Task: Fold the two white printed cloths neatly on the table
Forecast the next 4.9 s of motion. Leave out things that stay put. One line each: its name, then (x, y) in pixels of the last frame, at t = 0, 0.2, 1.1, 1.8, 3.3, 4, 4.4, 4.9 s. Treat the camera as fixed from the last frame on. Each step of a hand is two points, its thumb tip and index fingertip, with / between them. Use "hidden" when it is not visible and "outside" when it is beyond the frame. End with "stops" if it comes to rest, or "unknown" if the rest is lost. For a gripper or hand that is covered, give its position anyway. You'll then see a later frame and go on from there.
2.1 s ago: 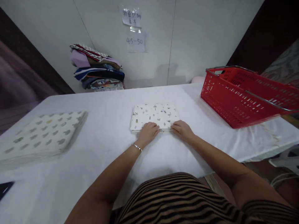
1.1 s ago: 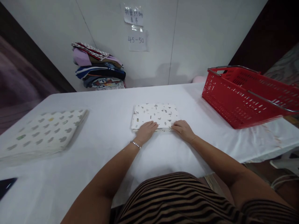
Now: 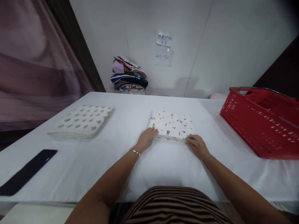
white cloth with small printed figures: (171, 125) (171, 125) (172, 126) (172, 126) (173, 124) (178, 125) stops
left hand: (153, 135)/(158, 133) (149, 136)/(156, 133) (165, 123)/(163, 119) (162, 125)/(158, 119) (155, 115)/(151, 114) (162, 120)/(155, 120) (164, 123)/(157, 117) (169, 138)/(169, 137)
right hand: (188, 141)/(184, 139) (189, 141)/(184, 140) (166, 138)/(166, 129) (179, 123)/(181, 119) (192, 127)/(196, 122) (195, 121)/(196, 122) (204, 126)/(202, 128) (202, 129)/(204, 132)

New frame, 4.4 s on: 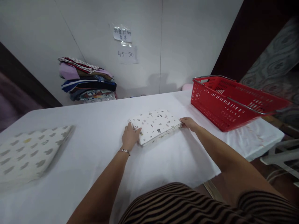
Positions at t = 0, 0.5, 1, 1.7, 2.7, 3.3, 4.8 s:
left hand: (140, 128)/(132, 123) (148, 143)/(148, 141) (146, 147)/(145, 142) (146, 148)/(143, 150) (143, 147)/(145, 147) (146, 143)/(146, 150) (143, 143)/(141, 147)
right hand: (179, 120)/(179, 121) (179, 123)/(181, 125) (171, 128)/(168, 126) (146, 144)/(143, 143) (146, 142)/(145, 141) (147, 139)/(146, 138) (161, 139)/(156, 135)

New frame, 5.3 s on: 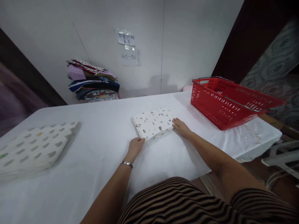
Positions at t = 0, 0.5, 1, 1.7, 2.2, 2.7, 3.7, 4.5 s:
left hand: (144, 139)/(142, 145) (156, 136)/(155, 132) (155, 134)/(154, 134) (153, 138)/(157, 134) (153, 144)/(156, 138) (150, 127)/(145, 122) (145, 120)/(137, 117) (144, 121)/(137, 117)
right hand: (173, 125)/(171, 122) (168, 130)/(165, 127) (168, 127)/(166, 127) (167, 129)/(165, 130) (157, 138)/(153, 129) (156, 140)/(153, 130) (160, 121)/(162, 117) (148, 114)/(149, 110)

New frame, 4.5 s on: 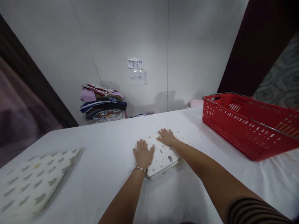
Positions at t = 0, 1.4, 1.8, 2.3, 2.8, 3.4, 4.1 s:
white cloth with small printed figures: (162, 151) (167, 151) (168, 152) (168, 155) (168, 152) stops
left hand: (152, 147)/(144, 141) (151, 157)/(142, 152) (153, 161)/(143, 150) (148, 161)/(141, 152) (155, 168)/(152, 160) (156, 167)/(152, 159) (158, 168)/(156, 159)
right hand: (156, 138)/(158, 131) (185, 142)/(190, 147) (188, 144)/(193, 148) (195, 153)/(193, 151) (195, 162)/(192, 152) (197, 162)/(194, 151) (197, 162)/(193, 149)

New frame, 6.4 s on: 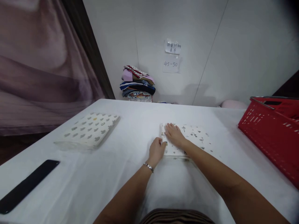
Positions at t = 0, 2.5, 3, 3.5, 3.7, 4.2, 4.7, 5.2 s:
white cloth with small printed figures: (185, 140) (186, 139) (186, 139) (186, 139) (186, 139) (189, 142) (190, 144) (197, 151)
right hand: (166, 133)/(165, 127) (191, 126)/(192, 121) (188, 133)/(190, 126) (196, 143)/(198, 135) (197, 145)/(198, 138) (211, 145)/(213, 141) (209, 146)/(210, 148) (218, 151)/(219, 148)

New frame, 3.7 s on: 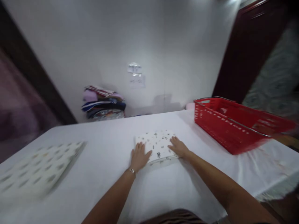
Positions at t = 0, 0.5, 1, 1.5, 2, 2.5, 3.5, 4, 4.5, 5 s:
white cloth with small printed figures: (157, 146) (159, 147) (160, 147) (166, 152) (163, 154) (160, 153) (158, 153) (155, 154) (158, 158) (159, 159)
left hand: (149, 152)/(144, 145) (141, 152)/(136, 150) (143, 150)/(137, 150) (152, 164)/(146, 158) (152, 169)/(145, 164) (140, 155)/(141, 155) (142, 155)/(142, 156) (146, 163)/(146, 166) (150, 171)/(150, 174) (153, 177)/(151, 180)
right hand: (168, 147)/(169, 140) (179, 143)/(180, 139) (177, 144)/(178, 146) (184, 146)/(185, 143) (154, 156)/(151, 148) (148, 147)/(146, 148) (145, 152)/(144, 154) (149, 159)/(147, 160) (152, 175)/(150, 174) (153, 173)/(152, 175)

